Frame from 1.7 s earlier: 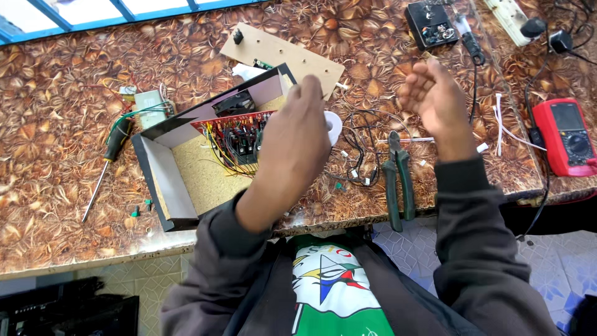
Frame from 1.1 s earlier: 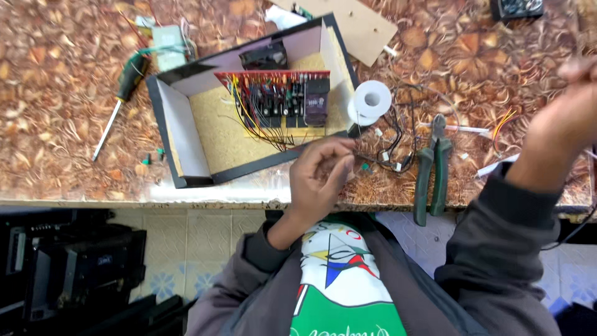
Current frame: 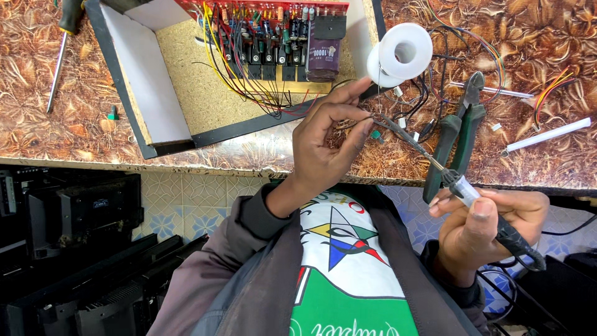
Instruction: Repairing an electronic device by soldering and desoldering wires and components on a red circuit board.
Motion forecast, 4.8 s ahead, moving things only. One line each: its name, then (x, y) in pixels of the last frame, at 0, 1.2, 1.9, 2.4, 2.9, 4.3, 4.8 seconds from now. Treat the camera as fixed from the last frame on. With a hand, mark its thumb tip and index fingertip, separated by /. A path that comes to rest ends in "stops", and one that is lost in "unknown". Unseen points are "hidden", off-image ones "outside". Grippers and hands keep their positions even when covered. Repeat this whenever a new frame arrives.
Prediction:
soldering iron: (463, 189) (463, 188) (464, 187) (463, 188) (480, 195) (480, 162) (496, 184)
thin wire with small component: (371, 117) (372, 116) (374, 115) (373, 116) (380, 130) (401, 183) (364, 121)
left hand: (368, 123)/(365, 114) (368, 122)/(367, 114) (368, 120)/(366, 114) (367, 122)/(365, 114) (374, 142)/(373, 127) (391, 188)/(394, 176) (359, 126)/(355, 124)
right hand: (488, 201)/(493, 196) (488, 201)/(495, 194) (487, 199)/(495, 193) (487, 199)/(494, 193) (507, 212)/(508, 201) (406, 189)/(439, 183) (507, 210)/(506, 159)

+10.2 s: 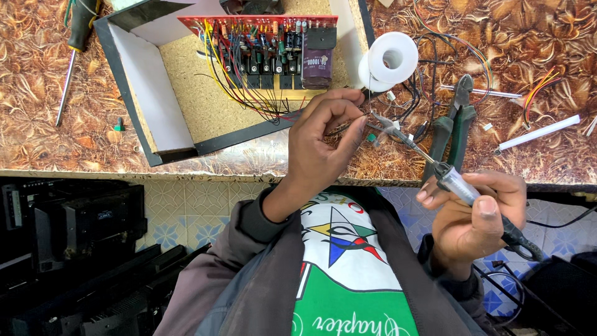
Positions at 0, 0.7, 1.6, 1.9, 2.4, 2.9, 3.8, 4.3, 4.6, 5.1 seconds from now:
soldering iron: (456, 183) (465, 188) (459, 186) (459, 186) (483, 190) (435, 196) (410, 206) (492, 185) outside outside
thin wire with small component: (366, 114) (366, 118) (365, 117) (366, 117) (373, 134) (385, 215) (368, 230) (365, 209) (350, 221) (332, 209)
left hand: (360, 120)/(357, 117) (361, 123)/(358, 119) (359, 122)/(358, 119) (361, 123)/(358, 121) (362, 140)/(361, 135) (370, 223)/(378, 209) (355, 238)/(368, 229) (360, 213)/(358, 209) (346, 224)/(342, 223) (328, 215)/(325, 210)
right hand: (485, 201)/(471, 179) (492, 204)/(479, 185) (489, 202)/(473, 184) (488, 204)/(473, 182) (508, 218)/(501, 188) (403, 217)/(440, 219) (383, 229)/(406, 227) (469, 207)/(500, 178) outside outside

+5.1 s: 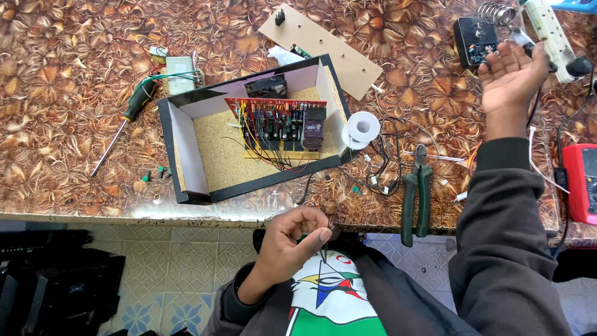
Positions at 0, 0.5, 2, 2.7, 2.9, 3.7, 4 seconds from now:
thin wire with small component: (331, 228) (356, 224) (342, 233) (335, 244) (335, 242) (272, 195) (282, 200)
left hand: (328, 231)/(326, 230) (358, 228)/(354, 228) (341, 236)/(341, 233) (332, 249)/(332, 246) (332, 244)/(331, 247) (264, 203)/(268, 200) (282, 208)/(282, 201)
right hand: (542, 49)/(513, 43) (359, 231)/(359, 220) (346, 241)/(345, 233) (339, 244)/(341, 244) (342, 244)/(344, 242) (318, 254)/(313, 261) (323, 251)/(325, 261)

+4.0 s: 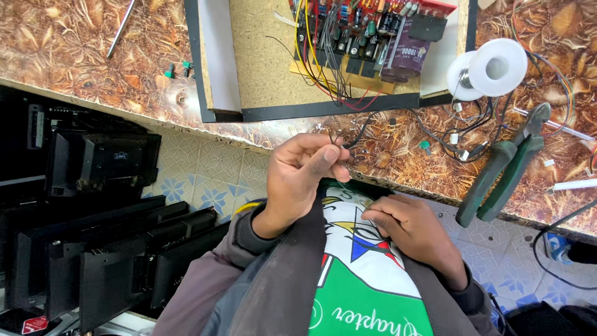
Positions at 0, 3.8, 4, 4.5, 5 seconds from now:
red circuit board: (364, 33) (383, 4) (383, 5) (379, 16) (348, 69)
left hand: (332, 152)/(334, 142) outside/(360, 1) outside/(360, 1) (365, 13)/(359, 16) (349, 122)/(336, 109)

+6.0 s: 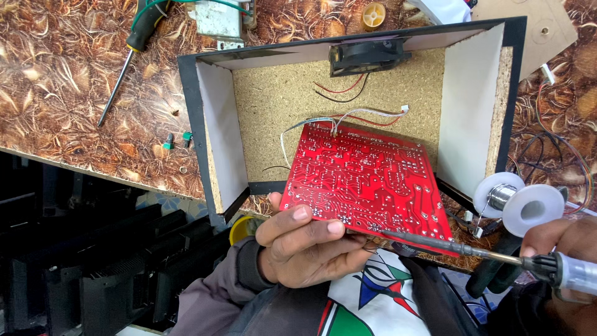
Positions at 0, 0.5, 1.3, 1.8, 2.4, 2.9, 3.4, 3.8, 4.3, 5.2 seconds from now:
soldering iron: (573, 273) (575, 272) outside outside outside outside outside (586, 166) (506, 127) (491, 117)
red circuit board: (365, 186) (366, 186) (363, 186) (400, 165) (440, 181) (440, 190) (442, 195) (430, 211) (415, 195) (428, 183)
left hand: (362, 251)/(353, 242) (359, 248)/(353, 242) (369, 252)/(357, 243) (401, 201)/(387, 204) (433, 181)/(413, 172) (425, 188)/(419, 177) (428, 184)/(429, 174) (413, 172)/(411, 169) (401, 175)/(401, 168) (418, 161)/(401, 157)
right hand: (564, 281)/(566, 286) (558, 277)/(567, 285) (588, 272)/outside outside outside outside outside (481, 209)/(492, 205) (450, 176)/(442, 170) (445, 162)/(451, 145)

